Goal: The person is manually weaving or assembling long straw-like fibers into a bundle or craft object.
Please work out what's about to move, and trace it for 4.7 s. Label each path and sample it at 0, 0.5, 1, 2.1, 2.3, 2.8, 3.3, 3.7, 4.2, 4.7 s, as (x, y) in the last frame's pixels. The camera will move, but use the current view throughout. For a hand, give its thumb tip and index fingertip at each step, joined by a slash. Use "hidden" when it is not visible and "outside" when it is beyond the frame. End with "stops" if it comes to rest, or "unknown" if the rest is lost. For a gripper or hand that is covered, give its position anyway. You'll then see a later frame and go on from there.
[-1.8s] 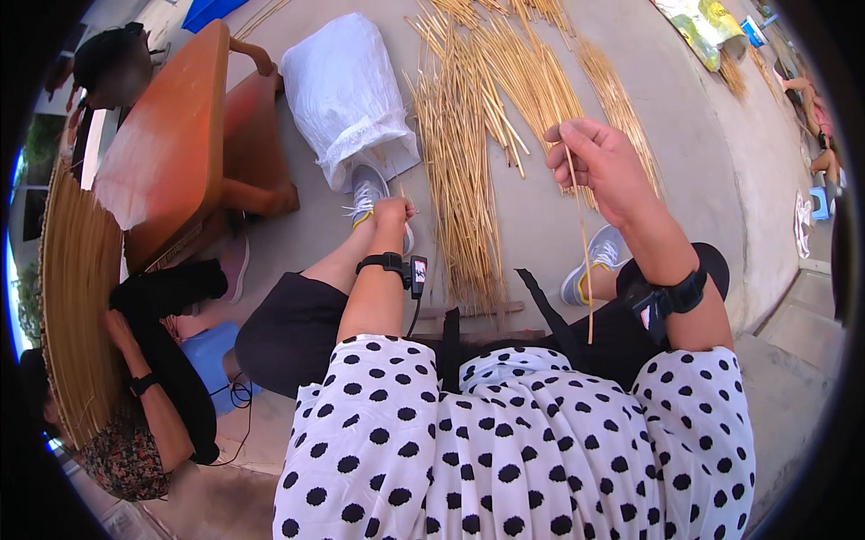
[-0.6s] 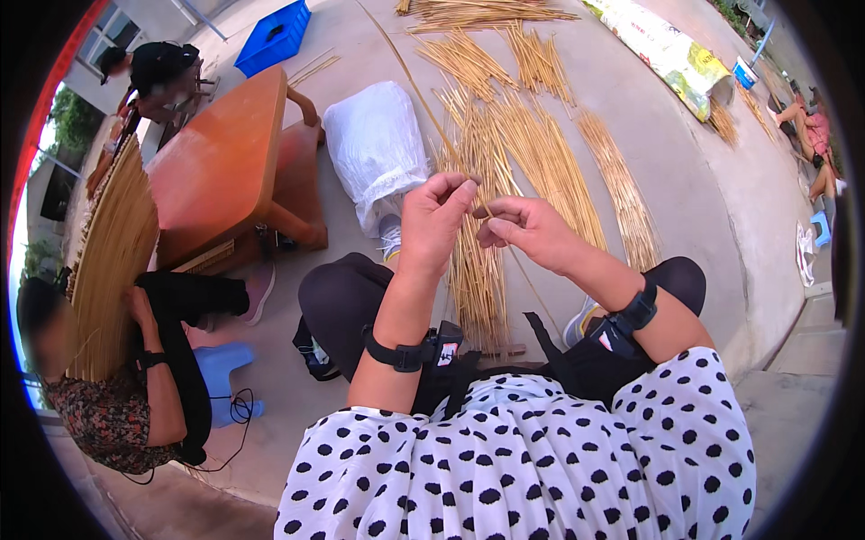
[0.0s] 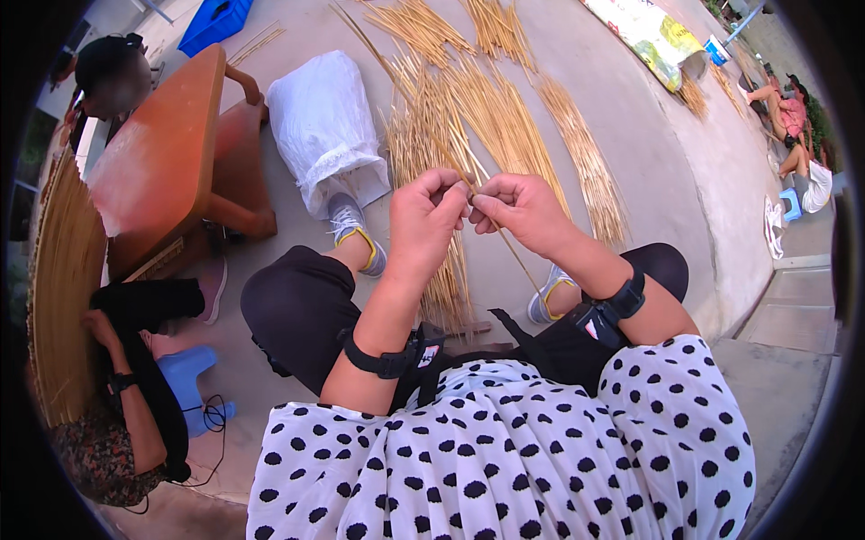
long thin straw stalk: (466, 189) (472, 199) (473, 193) (446, 179) (431, 188) (436, 191) (441, 175) (438, 185) stops
left hand: (461, 185)/(468, 182) (462, 197)/(468, 195) (462, 194)/(469, 191) (433, 172)/(437, 162) (380, 157)/(387, 140) (357, 157)/(373, 159) (371, 154)/(377, 143) (389, 159)/(394, 155) (385, 165)/(395, 166) (397, 164)/(403, 164)
right hand: (479, 200)/(475, 207) (481, 212)/(475, 222) (482, 208)/(477, 218) (489, 222)/(483, 230) (488, 236)/(484, 244) (487, 229)/(480, 238) (484, 214)/(477, 222) stops

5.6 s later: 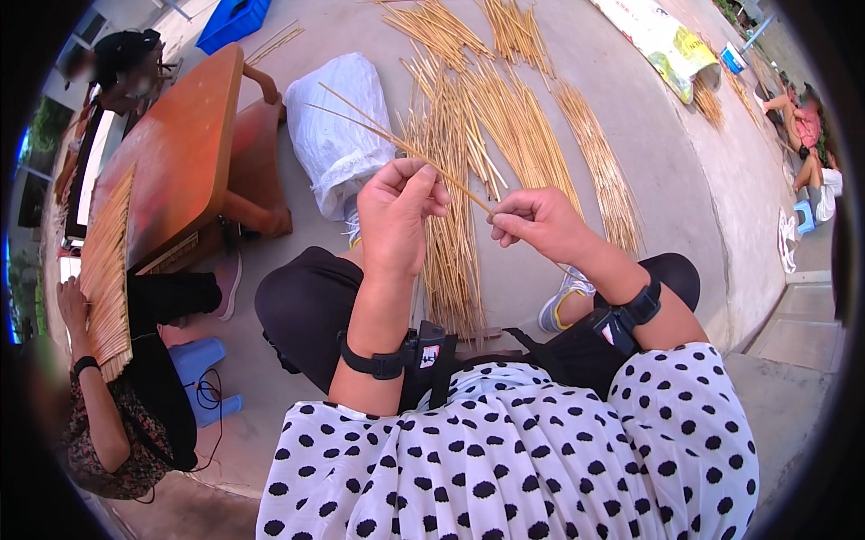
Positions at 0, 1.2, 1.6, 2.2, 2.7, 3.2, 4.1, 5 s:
left hand: (429, 168)/(431, 169) (426, 172)/(437, 172) (421, 168)/(431, 170) (444, 173)/(447, 170) (444, 173)/(449, 174) (454, 177)/(458, 174) (456, 183)/(463, 178) (453, 180)/(456, 168)
right hand: (498, 220)/(493, 224) (499, 225)/(493, 228) (498, 223)/(492, 229) (498, 212)/(494, 217) (494, 221)/(490, 224) (491, 213)/(486, 220) (487, 213)/(482, 213) (490, 203)/(480, 213)

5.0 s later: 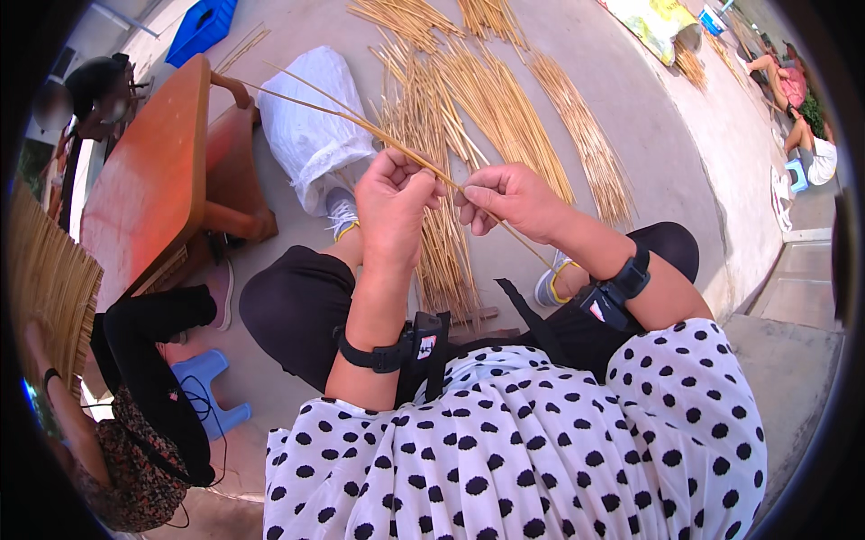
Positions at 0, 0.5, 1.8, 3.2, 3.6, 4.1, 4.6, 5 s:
long thin straw stalk: (435, 170) (407, 169) (583, 113) (475, 153) (548, 116) (701, 146) (599, 147) hidden
left hand: (426, 172)/(427, 159) (336, 154)/(328, 146) (369, 198)/(374, 204) (498, 233)/(499, 237) (440, 208)/(443, 205) (412, 223)/(414, 224) (429, 244)/(430, 245) (425, 235)/(426, 234)
right hand: (468, 191)/(460, 202) (469, 198)/(465, 203) (584, 108)/(570, 113) (489, 141)/(478, 139) (532, 105)/(523, 110) (697, 109)/(694, 113) (602, 156)/(602, 156) (647, 107)/(651, 101)

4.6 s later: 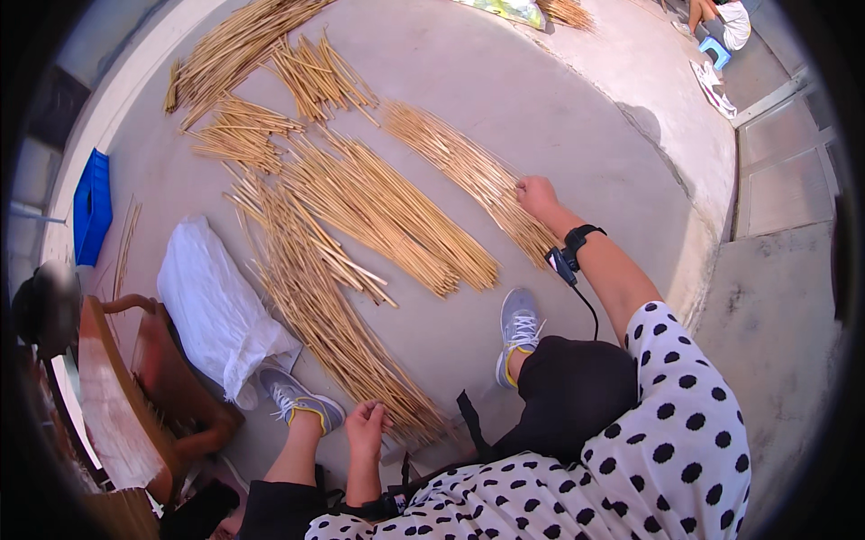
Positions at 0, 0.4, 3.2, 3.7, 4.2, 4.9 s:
right hand: (519, 195)/(520, 193) (550, 131)/(552, 115) unknown

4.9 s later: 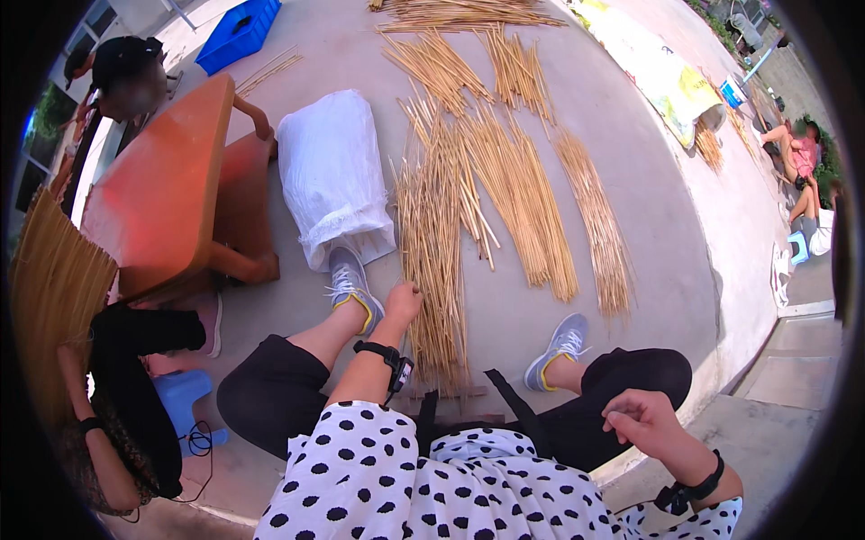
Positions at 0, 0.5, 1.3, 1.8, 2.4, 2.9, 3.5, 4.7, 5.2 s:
left hand: (418, 295)/(415, 292) (431, 277)/(418, 273) (423, 294)/(424, 292) (414, 289)/(419, 297) (416, 285)/(422, 289) (408, 286)/(401, 284) (410, 289)/(402, 291) (403, 295)/(400, 295) (403, 294)/(396, 292)
right hand: (613, 417)/(608, 416) (548, 297)/(538, 298) (568, 264)/(555, 265) (543, 253)/(534, 251) (523, 276)/(518, 271) (534, 290)/(530, 285) (562, 300)/(559, 294) (509, 281)/(508, 275) (506, 278)/(507, 271)

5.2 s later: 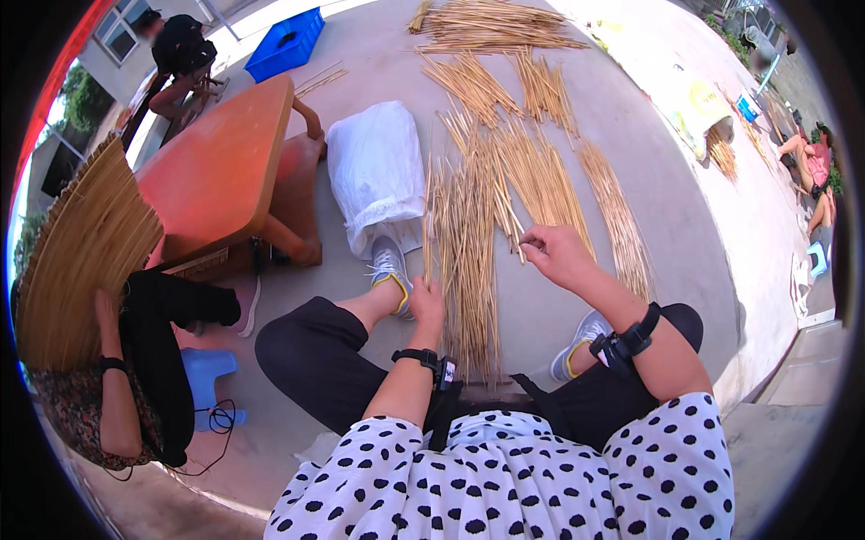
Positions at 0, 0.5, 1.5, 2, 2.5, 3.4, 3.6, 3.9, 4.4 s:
small bunch of straw stalks: (428, 250) (406, 251) (482, 227) (469, 213) (538, 199) (538, 227) (551, 239) (544, 249) (544, 246)
left hand: (430, 280)/(425, 279) (417, 281)/(413, 286) (484, 234)/(481, 228) (417, 200)/(425, 186) (475, 276)/(477, 271) (516, 292)/(520, 297) (512, 289)/(512, 289) (509, 283)/(508, 277) (510, 279)/(511, 286)
right hand: (526, 248)/(526, 243) (516, 248)/(518, 245) (566, 259)/(567, 235) (492, 227)/(493, 225) (522, 216)/(507, 227) (530, 238)/(511, 240) (542, 236)/(525, 238) (535, 234)/(525, 241) (512, 247)/(520, 249)

